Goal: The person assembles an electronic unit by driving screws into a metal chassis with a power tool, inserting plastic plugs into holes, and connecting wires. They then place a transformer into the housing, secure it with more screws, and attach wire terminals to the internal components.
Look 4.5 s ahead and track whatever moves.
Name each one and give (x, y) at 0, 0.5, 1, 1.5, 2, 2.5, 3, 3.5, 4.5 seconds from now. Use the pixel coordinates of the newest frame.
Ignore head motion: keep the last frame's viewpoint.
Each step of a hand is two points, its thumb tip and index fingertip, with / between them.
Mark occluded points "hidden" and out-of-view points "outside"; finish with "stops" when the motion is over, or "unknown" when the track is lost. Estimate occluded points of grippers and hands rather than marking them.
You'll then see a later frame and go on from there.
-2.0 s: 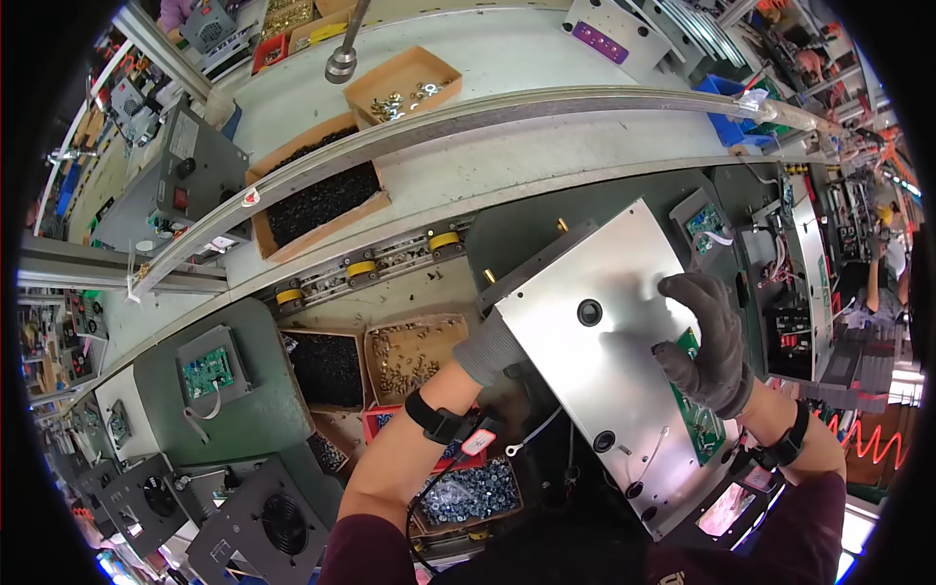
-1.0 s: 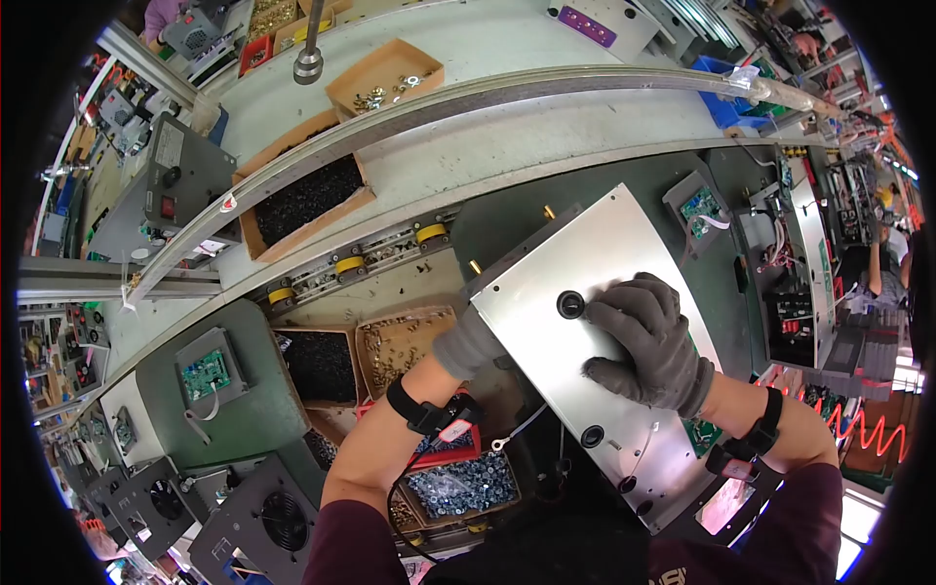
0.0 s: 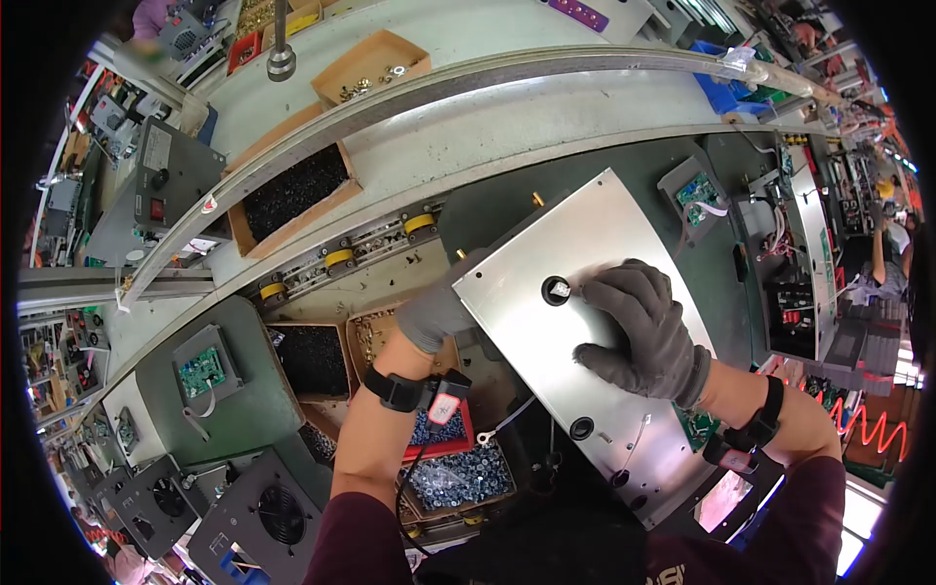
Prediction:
chassis with silver top panel: (592, 344) (610, 362) (610, 362) (666, 349) (750, 305) (776, 275) (779, 260) stops
dark metal chassis with fan: (256, 524) (256, 524) (256, 524) (256, 524) (256, 524) (256, 524) (301, 544) (436, 554) (523, 525)
green conveyor pallet: (585, 219) (585, 219) (585, 219) (717, 342) (802, 357) (754, 315) (750, 308) (750, 308) hidden
green conveyor pallet: (234, 424) (234, 424) (234, 424) (234, 424) (234, 424) (238, 447) (275, 437) (396, 439) (457, 402)
twisted red lead with white plug: (560, 290) (550, 278) (873, 369) (873, 369) (873, 369) (873, 369) (873, 369) hidden hidden
left hand: (521, 298)/(535, 250) (449, 333)/(446, 297) (544, 496)/(525, 487) (592, 477)/(575, 476) (656, 439)/(641, 434) (379, 517)/(344, 524) (417, 517)/(389, 520) (552, 505)/(533, 498) (398, 538)/(405, 528)
right hand: (587, 352)/(589, 285) (652, 348)/(654, 321) (712, 584)/(730, 569) (733, 529)/(741, 524) (813, 420)/(817, 419) (837, 364)/(838, 359) (792, 362)/(799, 348) (692, 326)/(685, 313) (781, 357)/(771, 345)

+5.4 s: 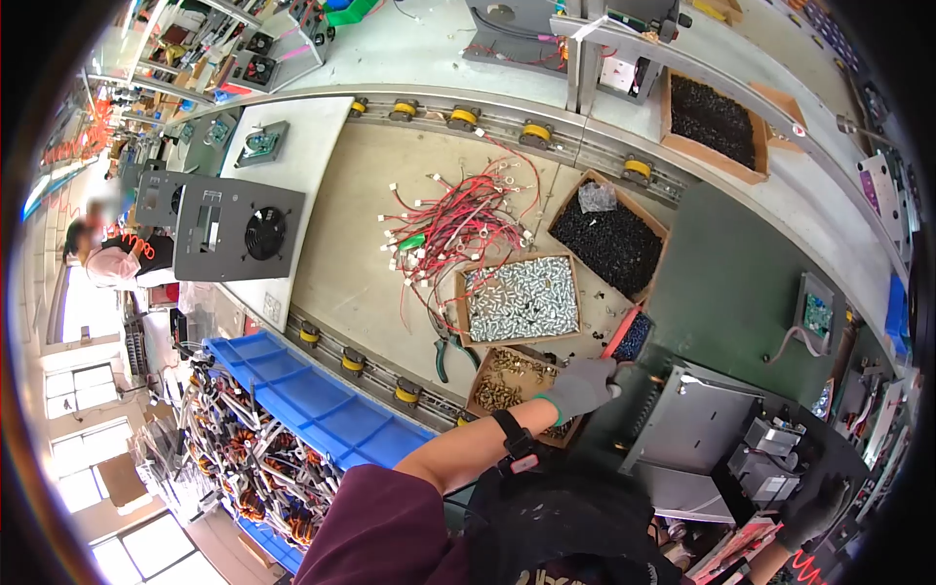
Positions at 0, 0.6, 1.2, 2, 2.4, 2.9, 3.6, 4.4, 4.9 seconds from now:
dark metal chassis with fan: (739, 446) (756, 454) stops
green conveyor pallet: (724, 336) (747, 346) stops
red wire with white connector: (524, 164) (518, 162) (701, 381) (558, 189) (566, 193) stops
red wire with white connector: hidden hidden hidden hidden (434, 194) (424, 173) (389, 111) (724, 498) (688, 517)
silver bolt with washers: hidden hidden (708, 493) (708, 442) (720, 395) (718, 409) (736, 484) (704, 537) (655, 535)
left hand: (613, 385)/(606, 371) (541, 202)/(530, 208) (708, 467)/(700, 475) (497, 256)/(493, 245) (433, 204)/(426, 201) (401, 167)/(402, 166) (338, 212)/(352, 212) (636, 513)/(653, 479) (696, 512)/(702, 499)
right hand: (841, 490)/(846, 478) (829, 496)/(840, 470) (707, 515)/(725, 499) (707, 458)/(723, 429) (719, 410)/(731, 386) (717, 427)/(730, 402) (736, 495)/(744, 470) (727, 530)/(703, 517) (661, 539)/(648, 523)

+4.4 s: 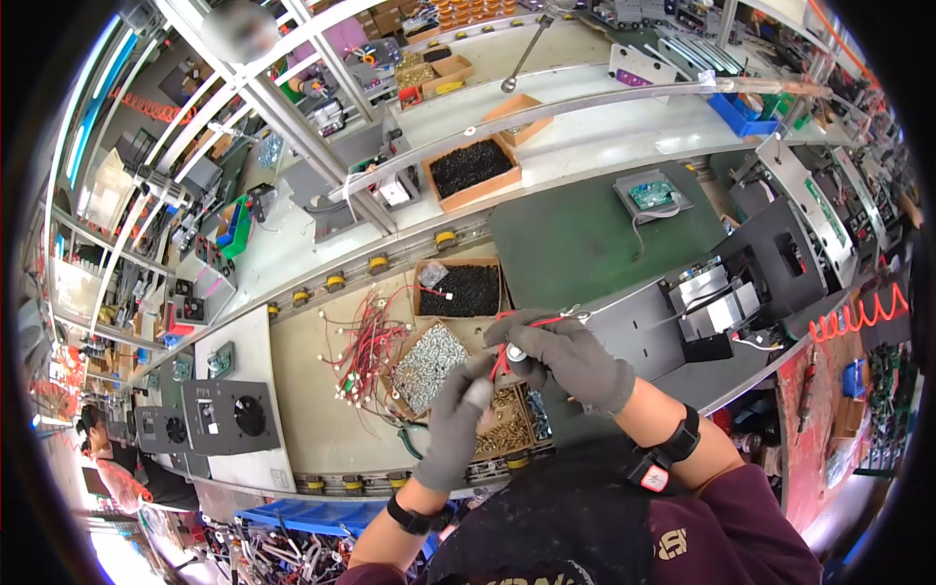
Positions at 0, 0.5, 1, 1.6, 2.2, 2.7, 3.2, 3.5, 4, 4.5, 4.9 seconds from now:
red wire with white connector: (526, 328) (522, 360) (512, 323) hidden hidden (479, 363) (467, 345) (474, 350) (500, 347) (490, 354) (565, 337)
silver bolt with washers: (516, 351) (522, 393) (556, 329) (475, 384) (467, 376) (493, 325) (486, 317) (492, 326) (518, 313) (539, 342) (648, 318)
copper toroidal transformer with leads: hidden hidden hidden hidden outside outside outside (288, 465) (398, 357) (465, 379) (485, 349)
left hand: (484, 384)/(489, 364) (506, 347)/(509, 340) (532, 349)/(529, 351) (454, 398)/(441, 393) outside outside/(288, 584) unknown
right hand: (519, 331)/(495, 339) (519, 388)/(515, 392) (567, 312)/(542, 312) (482, 386)/(466, 371) (467, 370)/(458, 369) (501, 319)/(485, 318) (492, 315)/(477, 310) (496, 325)/(479, 321) (527, 299)/(510, 311) (540, 340)/(525, 341) (641, 321)/(633, 308)

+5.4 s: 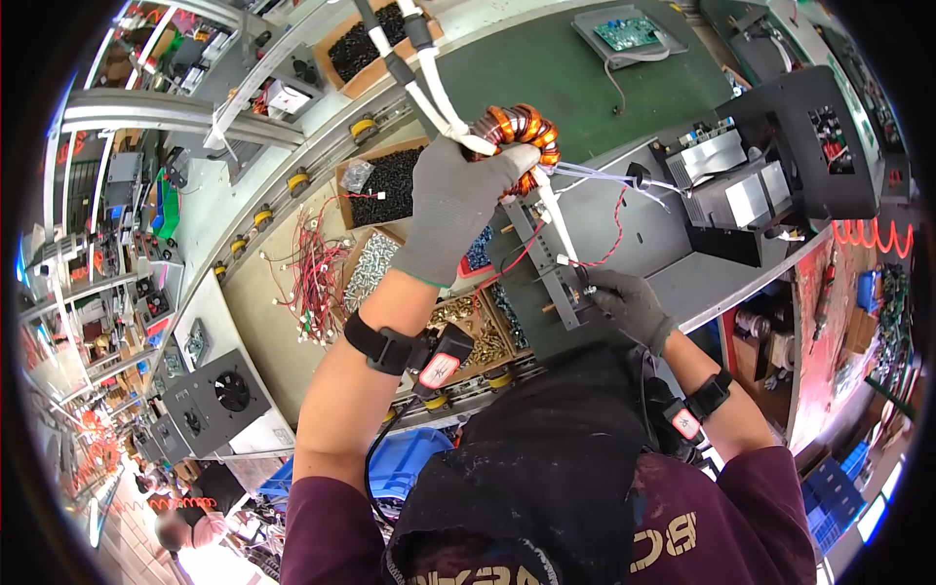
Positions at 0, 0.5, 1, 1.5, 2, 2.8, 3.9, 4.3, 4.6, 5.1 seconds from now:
dark metal chassis with fan: (695, 205) (695, 205) (695, 205) (695, 205) (695, 205) (686, 227) (696, 208) stops
red wire with white connector: (515, 260) (493, 267) (467, 286) (467, 236) (460, 239) (467, 263) (477, 274) stops
silver bolt with washers: (589, 290) (580, 300) (559, 307) (563, 305) (564, 329) hidden hidden hidden hidden hidden
copper toroidal transformer with leads: (515, 146) (448, 187) (431, 206) (408, 237) (413, 252) (457, 296) (572, 333) (656, 266) (646, 273) (660, 277)
left hand: (522, 152)/(508, 151) (464, 186)/(448, 189) (449, 212)/(431, 205) (425, 243)/(418, 237) (432, 254)/(421, 249) (464, 297)/(454, 288) (570, 359)/(555, 296) (597, 304)/(579, 260) (630, 279)/(660, 252) (643, 275)/(659, 256)
right hand: (597, 295)/(589, 282) (588, 289)/(576, 284) (567, 311)/(560, 304) (572, 313)/(564, 299) (575, 333)/(564, 317) (586, 353)/(580, 342) (674, 340)/(669, 276) (641, 295)/(637, 263) (624, 293)/(634, 271) (657, 363)/(644, 366)

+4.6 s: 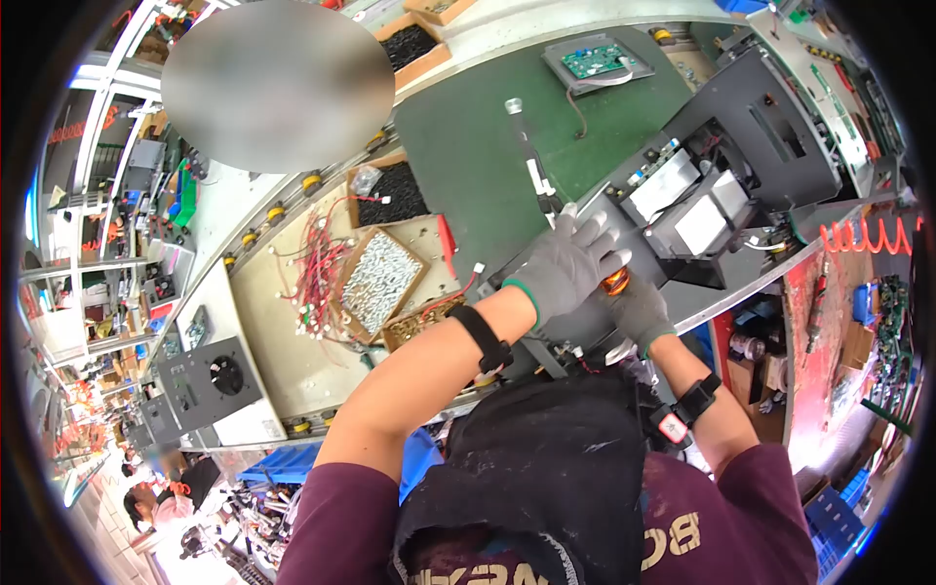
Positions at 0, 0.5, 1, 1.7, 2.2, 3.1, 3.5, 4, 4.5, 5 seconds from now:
dark metal chassis with fan: (673, 219) (673, 219) (673, 219) (686, 216) (711, 238) (752, 222) stops
copper toroidal transformer with leads: (610, 273) (624, 280) (641, 269) (635, 264) (680, 224) stops
red pneumatic screwdriver: (818, 299) (818, 299) (818, 299) (818, 299) (818, 299) (818, 299) (814, 305) (795, 318) (760, 341) (678, 382)
left hand: (592, 276)/(619, 251) (609, 278)/(625, 260) (636, 261)/(641, 253) (625, 264)/(625, 229) (643, 207)/(645, 185) (404, 280)/(399, 275) (359, 287)/(361, 278) (347, 318)/(343, 309) unknown
right hand: (590, 293)/(603, 275) (621, 358)/(610, 363) (715, 347)/(710, 337) (759, 207)/(756, 195) (804, 181)/(811, 180) (830, 298)/(837, 285) (812, 332)/(815, 311) (813, 321)/(813, 303) unknown

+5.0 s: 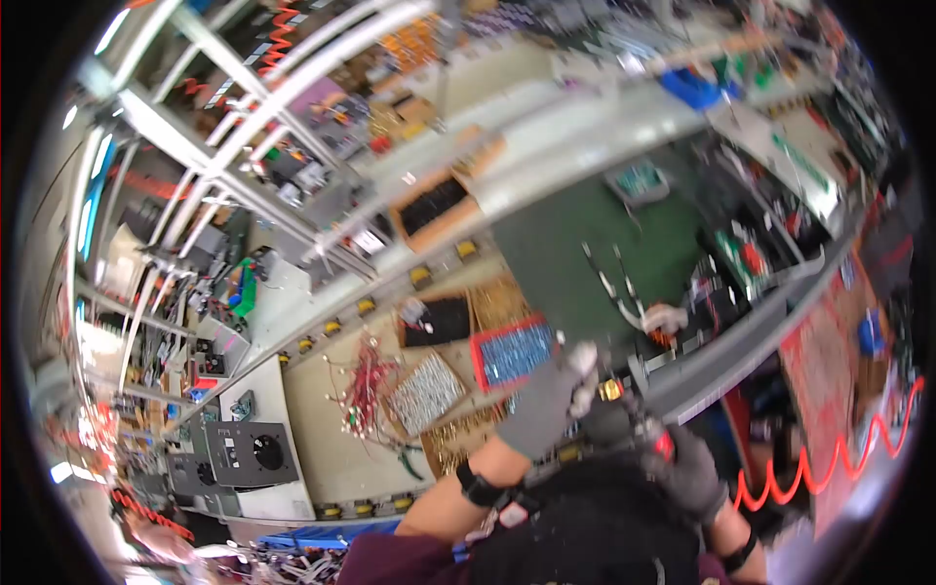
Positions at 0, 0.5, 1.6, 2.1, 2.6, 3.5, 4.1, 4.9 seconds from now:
copper toroidal transformer with leads: (664, 326) (664, 326) (671, 322) (690, 317) (690, 314) (690, 318) (691, 323) (690, 331)
red pneumatic screwdriver: (655, 439) (666, 439) (725, 409) (728, 406) (729, 406) (728, 406) (728, 403) (730, 398)
small silver screw: (588, 366) (630, 379) (712, 376) hidden hidden hidden hidden hidden
left hand: (587, 349)/(601, 366) (629, 363)/(638, 371) (657, 325)/(660, 307) (683, 315)/(687, 309) (685, 317)/(690, 307) (688, 322)/(689, 309) (688, 325)/(692, 312) (685, 330)/(686, 319)
right hand: (639, 462)/(656, 423) (659, 466)/(662, 447) (712, 433)/(725, 417) (716, 425)/(726, 412) (715, 429)/(730, 410) (715, 429)/(729, 408) (714, 420)/(729, 404) (713, 421)/(738, 394)

